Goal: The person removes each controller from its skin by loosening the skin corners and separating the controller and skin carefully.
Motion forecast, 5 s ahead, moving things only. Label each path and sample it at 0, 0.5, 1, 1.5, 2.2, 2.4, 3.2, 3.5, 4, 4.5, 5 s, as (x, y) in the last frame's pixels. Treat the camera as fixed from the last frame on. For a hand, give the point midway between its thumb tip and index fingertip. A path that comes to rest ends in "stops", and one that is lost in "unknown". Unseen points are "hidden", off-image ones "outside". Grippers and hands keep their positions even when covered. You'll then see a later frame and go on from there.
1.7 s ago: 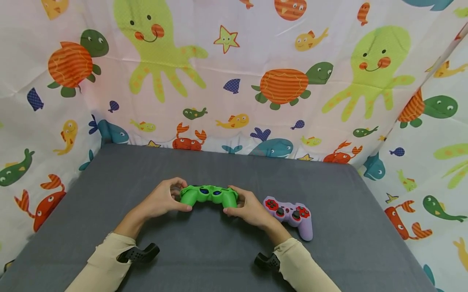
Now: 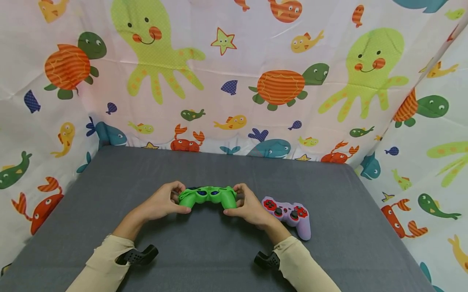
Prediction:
left hand: (191, 201) (192, 199) (191, 200) (191, 200) (191, 195) (192, 191) (191, 193) (191, 196) stops

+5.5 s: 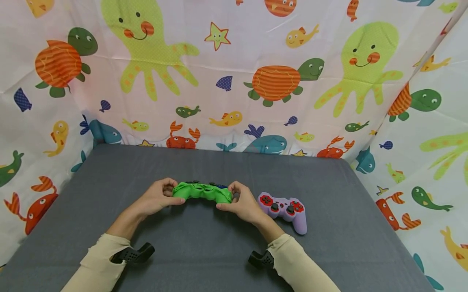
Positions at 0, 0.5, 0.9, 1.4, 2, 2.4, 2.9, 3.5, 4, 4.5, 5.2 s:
right hand: (225, 198) (219, 199) (223, 190) (222, 192) (225, 190) (224, 189) (225, 189) (227, 191) (227, 196) (227, 197) (222, 188)

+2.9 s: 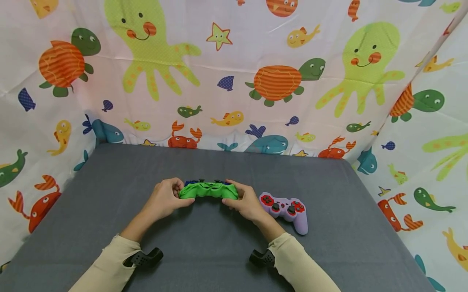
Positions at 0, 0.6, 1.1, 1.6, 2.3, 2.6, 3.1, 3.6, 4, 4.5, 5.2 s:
left hand: (190, 196) (187, 194) (188, 195) (188, 195) (187, 185) (187, 187) (190, 193) stops

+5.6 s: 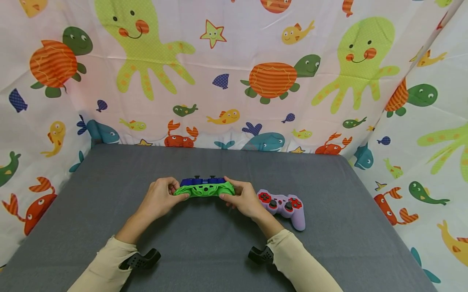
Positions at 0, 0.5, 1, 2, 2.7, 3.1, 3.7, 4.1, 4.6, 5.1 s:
left hand: (186, 194) (186, 193) (187, 193) (195, 197) (198, 197) (196, 192) (187, 182) stops
right hand: (224, 185) (223, 185) (224, 185) (224, 185) (225, 185) (225, 186) (225, 186) (224, 187) (224, 188) (226, 196)

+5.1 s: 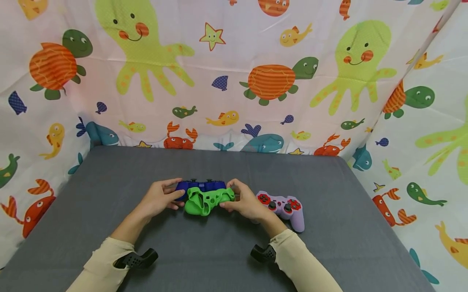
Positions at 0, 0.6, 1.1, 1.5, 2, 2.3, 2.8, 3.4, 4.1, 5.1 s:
green silicone controller skin: (207, 200) (207, 201) (208, 202) (208, 202) (208, 202) (209, 204) (209, 206) (217, 210) stops
blue game controller: (201, 187) (202, 187) (202, 187) (202, 187) (203, 187) (203, 188) (204, 189) (203, 190) (201, 185) (167, 170)
left hand: (186, 184) (187, 185) (187, 184) (187, 185) (187, 185) (188, 185) (187, 186) (187, 186) (184, 182) (150, 166)
right hand: (225, 197) (226, 198) (225, 198) (225, 199) (226, 199) (226, 201) (227, 202) (228, 206) stops

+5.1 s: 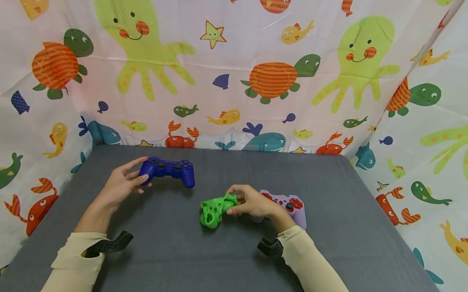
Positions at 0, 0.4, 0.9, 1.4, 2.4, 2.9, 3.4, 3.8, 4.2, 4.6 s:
blue game controller: (167, 169) (156, 168) (143, 169) (133, 167) (132, 172) stops
left hand: (151, 165) (139, 164) (130, 165) (120, 163) (114, 171) (108, 164) (117, 159) (145, 161) (179, 177) (203, 203)

